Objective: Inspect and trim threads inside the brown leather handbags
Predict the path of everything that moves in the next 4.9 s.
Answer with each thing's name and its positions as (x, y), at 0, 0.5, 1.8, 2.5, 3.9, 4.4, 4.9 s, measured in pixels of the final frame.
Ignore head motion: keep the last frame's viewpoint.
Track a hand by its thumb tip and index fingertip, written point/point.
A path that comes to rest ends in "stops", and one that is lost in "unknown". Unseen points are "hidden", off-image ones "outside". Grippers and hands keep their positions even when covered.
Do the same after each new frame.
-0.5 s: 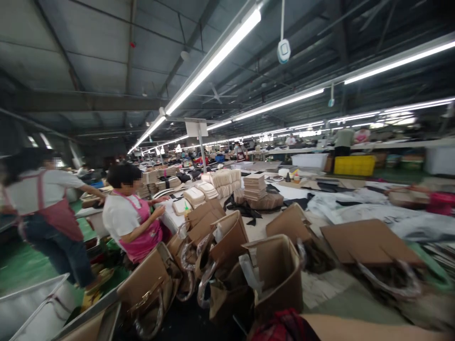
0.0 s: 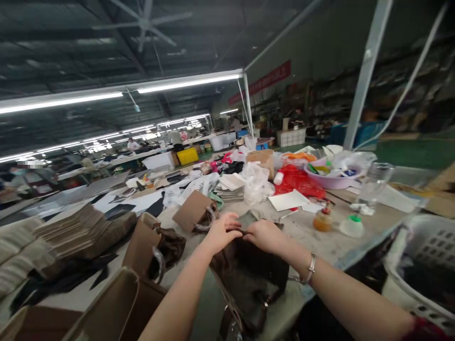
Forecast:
brown leather handbag with olive lining: (250, 279) (253, 279) (252, 260) (253, 278) (246, 288) (248, 290) (250, 291)
left hand: (243, 233)/(245, 224) (242, 234)/(243, 231) (231, 246)/(226, 233) (229, 234)/(228, 236) (224, 245)/(223, 228) (229, 239)/(227, 238) (229, 237)/(230, 241)
right hand: (250, 236)/(254, 239) (250, 234)/(253, 238) (243, 240)/(245, 242) (244, 231)/(249, 235) (241, 231)/(243, 237) stops

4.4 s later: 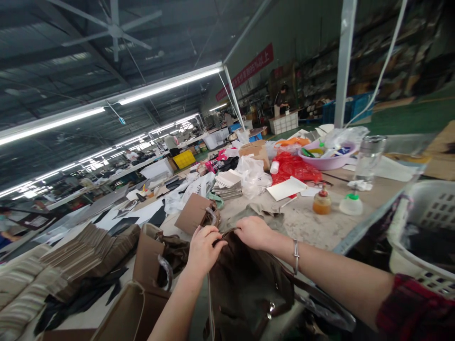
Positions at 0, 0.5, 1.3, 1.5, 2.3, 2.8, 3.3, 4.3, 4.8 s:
right hand: (238, 229)/(240, 234) (237, 231)/(239, 234) (232, 227)/(232, 229) (227, 224)/(226, 227) (231, 236)/(228, 239) (234, 234)/(228, 234) (235, 234)/(213, 222) (236, 232)/(215, 216) (230, 236)/(231, 237)

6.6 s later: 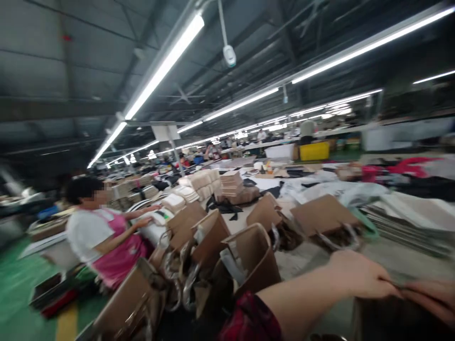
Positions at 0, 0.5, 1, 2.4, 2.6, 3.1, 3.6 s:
brown leather handbag with olive lining: (398, 320) outside outside outside outside outside outside

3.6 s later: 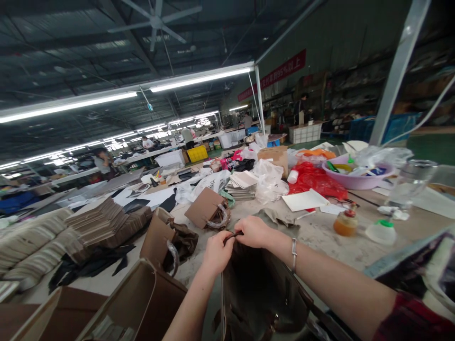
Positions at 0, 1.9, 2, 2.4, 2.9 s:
brown leather handbag with olive lining: (262, 294) (270, 269) (268, 289) (267, 293) (266, 300)
right hand: (241, 239)/(241, 240) (256, 243)/(253, 237) (253, 242)/(250, 238) (250, 236)/(254, 241) (251, 226)/(255, 238)

